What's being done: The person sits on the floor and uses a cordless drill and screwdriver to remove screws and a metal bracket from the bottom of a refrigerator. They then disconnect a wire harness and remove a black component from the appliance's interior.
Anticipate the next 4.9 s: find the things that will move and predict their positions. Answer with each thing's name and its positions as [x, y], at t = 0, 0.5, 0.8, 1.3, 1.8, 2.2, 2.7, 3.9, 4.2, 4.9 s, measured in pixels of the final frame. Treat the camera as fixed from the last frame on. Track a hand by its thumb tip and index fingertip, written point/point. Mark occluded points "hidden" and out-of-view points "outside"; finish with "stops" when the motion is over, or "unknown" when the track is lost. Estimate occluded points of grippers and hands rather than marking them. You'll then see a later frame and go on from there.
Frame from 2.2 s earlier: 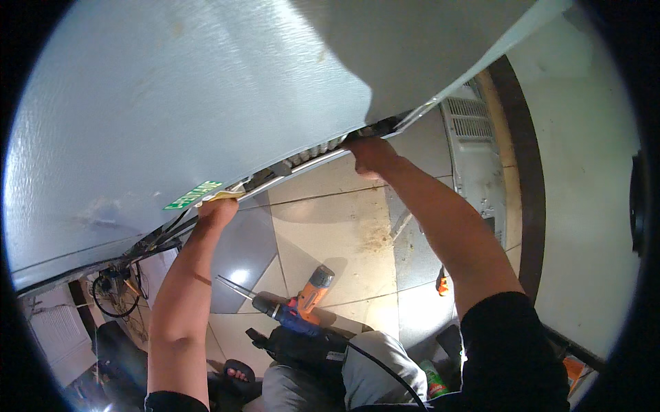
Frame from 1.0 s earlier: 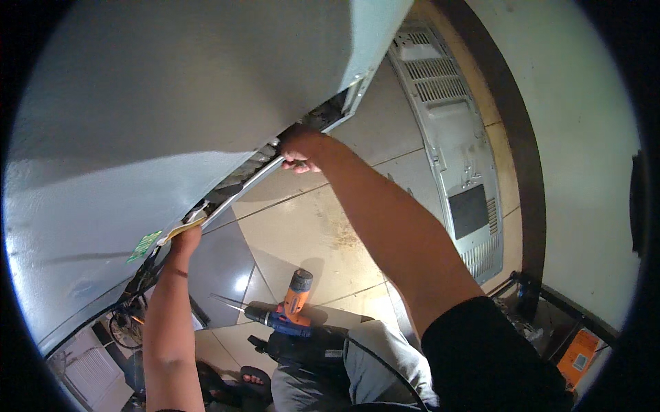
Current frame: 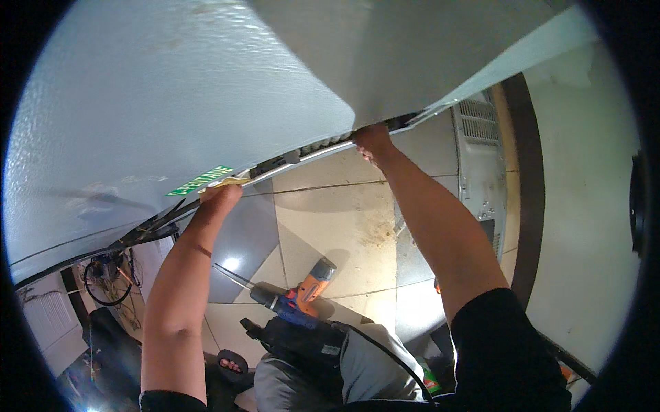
left hand: [238, 178]/[232, 176] [247, 177]/[238, 173] [253, 166]/[243, 165] [241, 165]/[238, 154] [248, 162]/[234, 153] [253, 158]/[241, 140] [245, 155]/[241, 150] [245, 205]/[237, 174] [240, 210]/[233, 179] [246, 210]/[238, 181]
right hand: [352, 133]/[350, 138] [360, 139]/[363, 138] [365, 126]/[367, 122] [378, 127]/[368, 114] [370, 130]/[363, 121] [368, 130]/[363, 126] [389, 124]/[383, 117] [370, 152]/[376, 144] [361, 124]/[363, 117] [357, 124]/[358, 118]

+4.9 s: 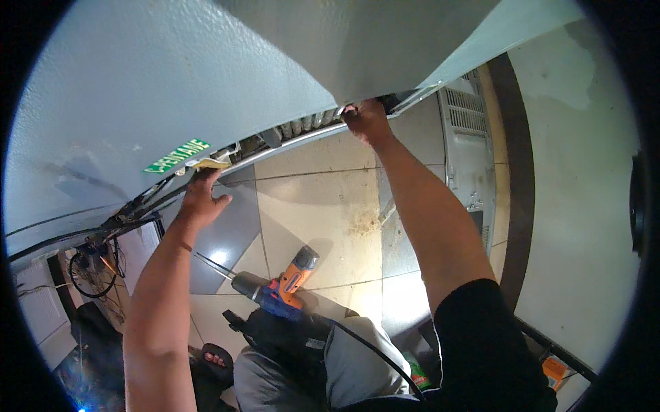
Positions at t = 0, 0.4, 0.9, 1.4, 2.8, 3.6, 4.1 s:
left hand: [229, 198]/[221, 169] [223, 199]/[218, 167] [219, 198]/[219, 163] [220, 194]/[219, 162] [187, 254]/[176, 245] [139, 209]/[142, 208] [123, 218]/[126, 223]
right hand: [341, 112]/[343, 106] [338, 112]/[344, 108] [332, 117]/[345, 112] [346, 120]/[346, 110] [344, 226]/[339, 247] [342, 220]/[337, 240] [344, 222]/[340, 239]

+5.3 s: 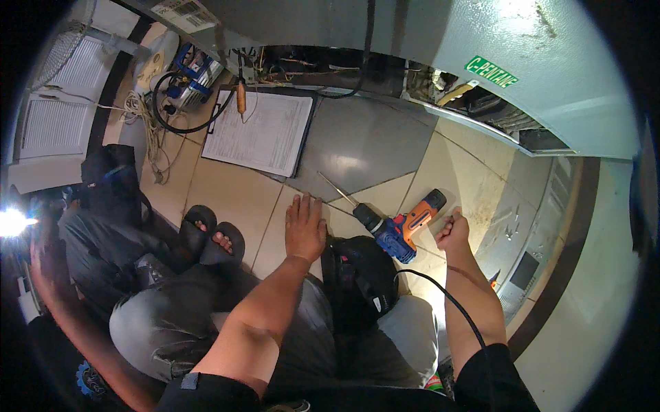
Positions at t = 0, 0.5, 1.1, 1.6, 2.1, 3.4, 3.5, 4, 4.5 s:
blue and orange cordless drill: [397, 229] [397, 229] [397, 229] [394, 220] [386, 264] [316, 166] [317, 173] [313, 128] [334, 112]
left hand: [323, 220]/[318, 198] [322, 220]/[315, 198] [313, 214]/[303, 193] [313, 214]/[304, 193] [326, 224]/[319, 200] [308, 90]/[294, 79] [312, 81]/[292, 70] [315, 71]/[291, 63] [314, 69]/[291, 62]
right hand: [458, 208]/[450, 219] [457, 208]/[445, 212] [429, 234]/[432, 231] [372, 240]/[374, 216] [383, 253]/[370, 240] [304, 143]/[313, 144] [305, 148]/[315, 147] [301, 97]/[308, 110] [316, 81]/[320, 95]

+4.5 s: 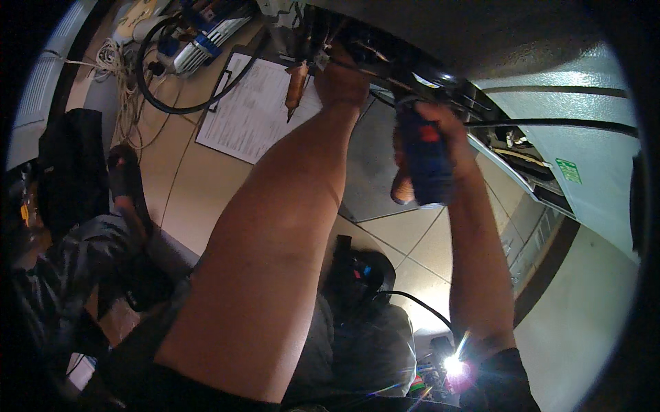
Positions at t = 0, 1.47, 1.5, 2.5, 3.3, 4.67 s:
blue and orange cordless drill: [422, 147] [388, 139] [395, 141] [430, 151] [491, 273] [399, 175]
left hand: [368, 58]/[339, 38] [366, 70]/[342, 45] [366, 68]/[344, 45] [356, 56]/[327, 30] [357, 66]/[341, 43] [353, 65]/[336, 46]
right hand: [413, 100]/[400, 112] [387, 90]/[378, 98] [394, 90]/[385, 101] [420, 112]/[409, 119] [538, 218]/[449, 219] [424, 150]/[403, 147]

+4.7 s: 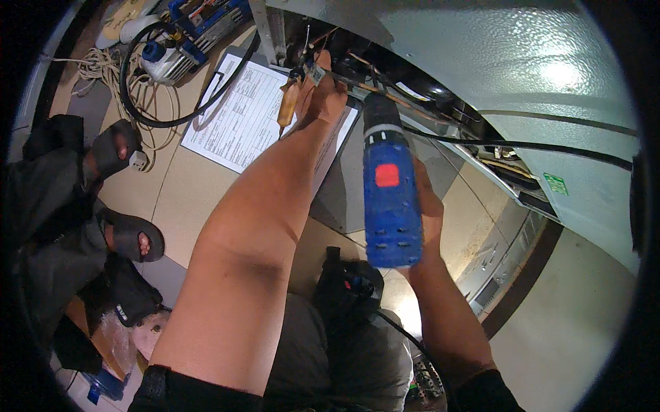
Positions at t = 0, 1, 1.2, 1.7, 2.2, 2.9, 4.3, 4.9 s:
blue and orange cordless drill: [391, 191] [430, 157] [421, 154] [412, 143] [435, 150] [393, 142] [400, 144] [390, 195]
left hand: [343, 74]/[326, 54] [339, 79]/[326, 56] [343, 77]/[325, 54] [347, 67]/[324, 38] [344, 71]/[326, 43] [350, 74]/[335, 55] [346, 76]/[328, 54] [346, 74]/[328, 53]
right hand: [415, 167]/[394, 162] [440, 138]/[428, 125] [422, 149]/[421, 120] [422, 141]/[417, 108] [436, 149]/[441, 122] [419, 140]/[426, 118] [428, 152]/[431, 136] [391, 190]/[399, 184]

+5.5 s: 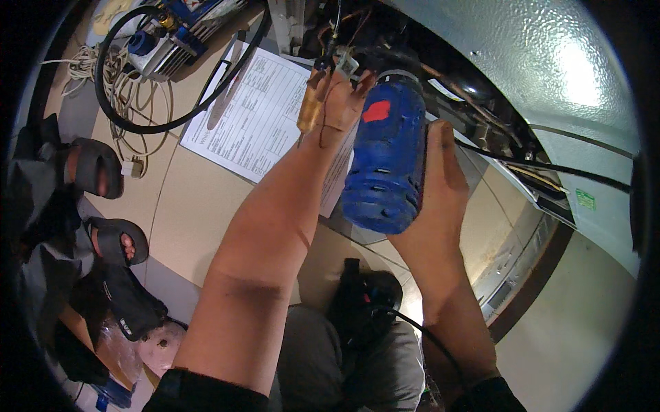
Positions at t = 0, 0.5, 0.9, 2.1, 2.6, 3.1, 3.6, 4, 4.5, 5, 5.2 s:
blue and orange cordless drill: [386, 149] [370, 145] [417, 145] [366, 149] [443, 221] [432, 281] [440, 290] [433, 295] stops
left hand: [369, 74]/[354, 46] [366, 80]/[351, 49] [366, 76]/[352, 51] [363, 80]/[351, 52] [362, 77]/[347, 50] [379, 70]/[337, 43] [377, 48]/[329, 24] [380, 70]/[359, 41] [338, 145]/[330, 111] [294, 199]/[288, 167] [295, 202]/[288, 168]
right hand: [377, 168]/[420, 134] [359, 165]/[412, 130] [418, 154]/[432, 132] [353, 163]/[406, 134] [457, 208]/[459, 206] [434, 288]/[444, 274] [441, 293]/[456, 277] [412, 82]/[427, 50] [376, 7]/outside outside [463, 17]/[440, 10]

